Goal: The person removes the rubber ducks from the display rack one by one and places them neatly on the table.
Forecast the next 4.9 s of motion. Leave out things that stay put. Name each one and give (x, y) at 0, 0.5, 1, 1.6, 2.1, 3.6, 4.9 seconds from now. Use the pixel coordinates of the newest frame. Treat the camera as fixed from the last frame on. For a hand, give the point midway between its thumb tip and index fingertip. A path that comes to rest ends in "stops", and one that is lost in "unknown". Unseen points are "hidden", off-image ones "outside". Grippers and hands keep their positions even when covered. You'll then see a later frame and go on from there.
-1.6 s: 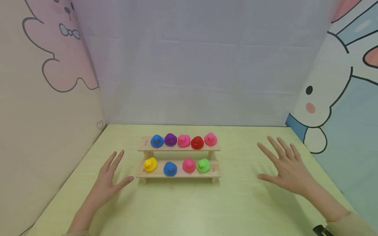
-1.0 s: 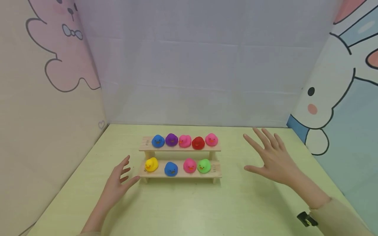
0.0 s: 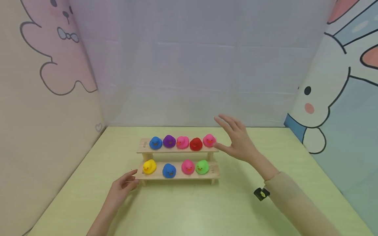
pink rubber duck: (209, 140) (209, 140) (209, 140) (209, 140) (210, 140) (225, 133) (227, 142)
right hand: (213, 132) (210, 135) (207, 137) (206, 139) (208, 139) (225, 132) (227, 140)

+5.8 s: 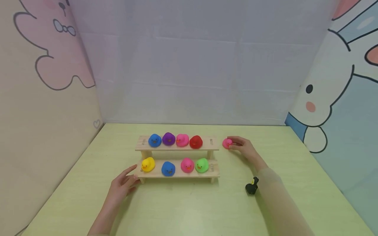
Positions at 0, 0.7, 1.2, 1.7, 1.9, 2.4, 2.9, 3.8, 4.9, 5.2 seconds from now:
right hand: (228, 142) (230, 139) (231, 127) (217, 123) (210, 123) (200, 127) (194, 136) (192, 141) stops

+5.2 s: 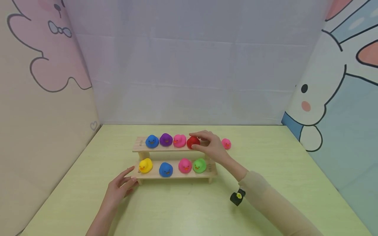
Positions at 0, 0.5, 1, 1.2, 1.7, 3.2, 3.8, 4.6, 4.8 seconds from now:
red rubber duck: (193, 142) (194, 142) (198, 139) (200, 138) (205, 134) (225, 127) (235, 128) (241, 134) (243, 136)
right hand: (190, 140) (191, 141) (196, 138) (198, 137) (204, 133) (226, 126) (235, 127) (242, 132) (244, 134)

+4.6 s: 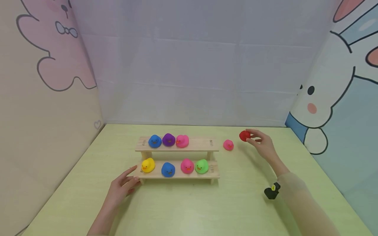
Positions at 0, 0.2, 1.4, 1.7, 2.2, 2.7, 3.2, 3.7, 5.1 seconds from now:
red rubber duck: (245, 136) (246, 137) (244, 146) stops
right hand: (245, 134) (247, 135) (245, 144) (245, 144) (245, 143) (244, 132) (232, 127) (218, 124) (182, 134)

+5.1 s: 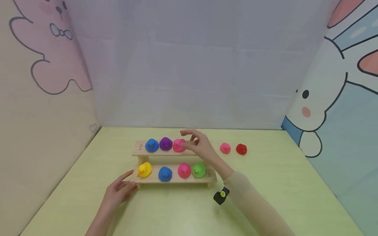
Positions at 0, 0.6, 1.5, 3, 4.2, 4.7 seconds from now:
pink rubber duck: (179, 145) (179, 145) (179, 144) (180, 144) (198, 130) (208, 130)
right hand: (179, 139) (174, 142) (173, 143) (177, 142) (197, 129) (207, 130)

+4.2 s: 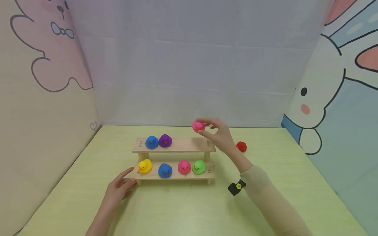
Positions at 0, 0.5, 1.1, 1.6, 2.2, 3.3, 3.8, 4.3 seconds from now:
pink rubber duck: (198, 127) (208, 127) (229, 125) (243, 127) (252, 131) (259, 143) (259, 147) (258, 147)
right hand: (197, 126) (207, 127) (228, 125) (241, 125) (251, 129) (259, 141) (260, 145) (259, 145)

